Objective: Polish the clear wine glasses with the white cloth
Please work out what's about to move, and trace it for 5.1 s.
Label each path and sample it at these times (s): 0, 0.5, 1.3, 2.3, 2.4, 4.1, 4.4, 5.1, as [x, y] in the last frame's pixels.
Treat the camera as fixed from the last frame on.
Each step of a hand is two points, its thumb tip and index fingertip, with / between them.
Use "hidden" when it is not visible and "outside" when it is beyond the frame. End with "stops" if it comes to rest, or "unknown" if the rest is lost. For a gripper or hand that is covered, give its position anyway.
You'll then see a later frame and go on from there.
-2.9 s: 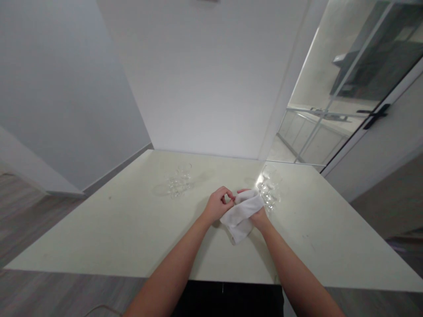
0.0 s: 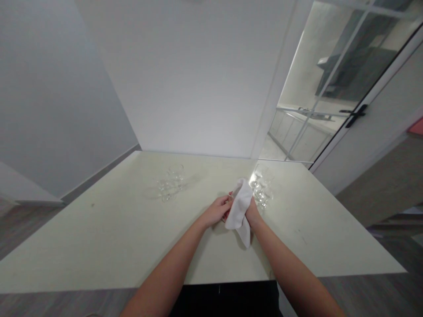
white cloth: hidden [238, 214] hidden [235, 222] [235, 221] [246, 232] [236, 232] [230, 214]
clear wine glass: [234, 197] [235, 197] [229, 210] [228, 196] [222, 188] [227, 199] [225, 197] [217, 188]
left hand: [236, 202]/[234, 207] [235, 205]/[232, 208] [230, 219]/[222, 210] [233, 203]/[224, 195] [230, 195]/[223, 190] [227, 195]/[231, 189] [226, 191]/[226, 187] [215, 186]/[209, 178]

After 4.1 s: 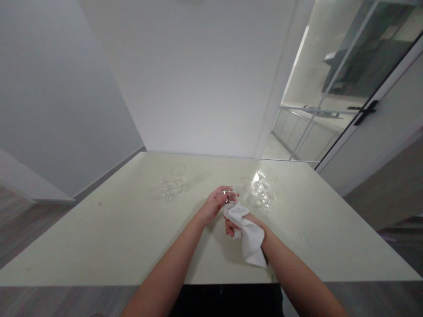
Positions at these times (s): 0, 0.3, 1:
white cloth: [248, 233] [237, 232] [232, 214]
clear wine glass: [229, 199] [226, 198] [218, 188]
left hand: [228, 195]/[232, 189] [227, 191]/[227, 187] [216, 187]/[211, 178]
right hand: [222, 221]/[225, 227] [225, 205]/[222, 213] [235, 197]/[229, 196]

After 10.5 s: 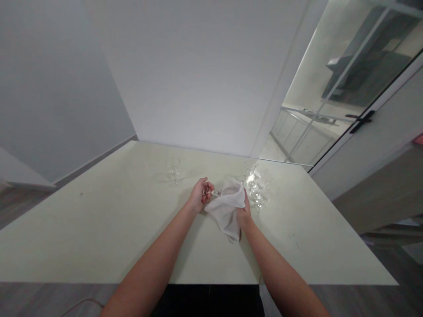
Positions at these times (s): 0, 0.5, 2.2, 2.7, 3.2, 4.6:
white cloth: [227, 210] [233, 222] [232, 210] [225, 220] [232, 223] [229, 207]
clear wine glass: [225, 192] [225, 201] [231, 194] [222, 192] [224, 198] [223, 195]
left hand: [209, 177]/[214, 189] [210, 182]/[211, 195] [228, 194]/[227, 190] [229, 194]/[227, 184] [226, 194]/[228, 181] [230, 200]/[224, 177]
right hand: [233, 200]/[233, 190] [225, 206]/[224, 201] [223, 205]/[226, 197] [219, 213]/[218, 208] [221, 214]/[221, 212] [227, 196]/[224, 194]

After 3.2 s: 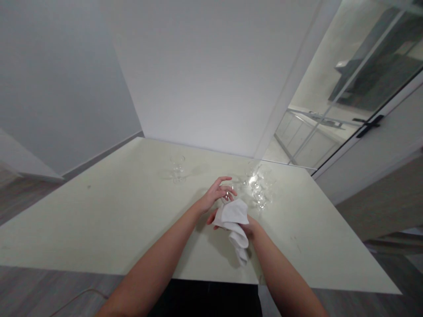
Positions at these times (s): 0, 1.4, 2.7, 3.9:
white cloth: [234, 223] [231, 207] [232, 215] [224, 241]
clear wine glass: [227, 197] [226, 195] [233, 201] [236, 192]
left hand: [230, 193]/[232, 180] [233, 199]/[228, 177] [240, 205]/[241, 187] [235, 204]/[231, 200]
right hand: [223, 213]/[224, 211] [230, 196]/[227, 193] [230, 197]/[231, 195] [214, 242]/[207, 231]

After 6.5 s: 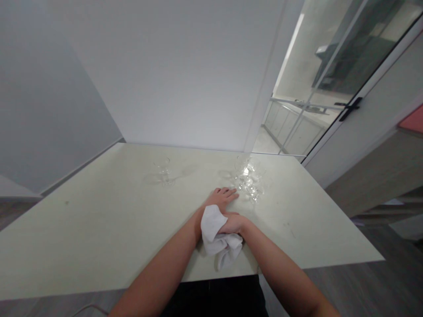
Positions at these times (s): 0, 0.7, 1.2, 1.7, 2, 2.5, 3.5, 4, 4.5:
white cloth: hidden hidden [213, 216] [216, 210] [218, 208] [220, 199] [218, 201] [216, 204] [216, 205]
clear wine glass: [163, 172] [163, 172] [163, 172] [171, 168] [219, 185] [222, 186] [213, 191] [213, 192] [210, 192]
left hand: [236, 215]/[239, 197] [226, 195]/[227, 182] [176, 169]/[144, 167] [182, 169]/[172, 167] [216, 194]/[212, 182] [214, 201]/[214, 187] [213, 196]/[213, 189] [211, 193]/[207, 196] [211, 193]/[209, 195]

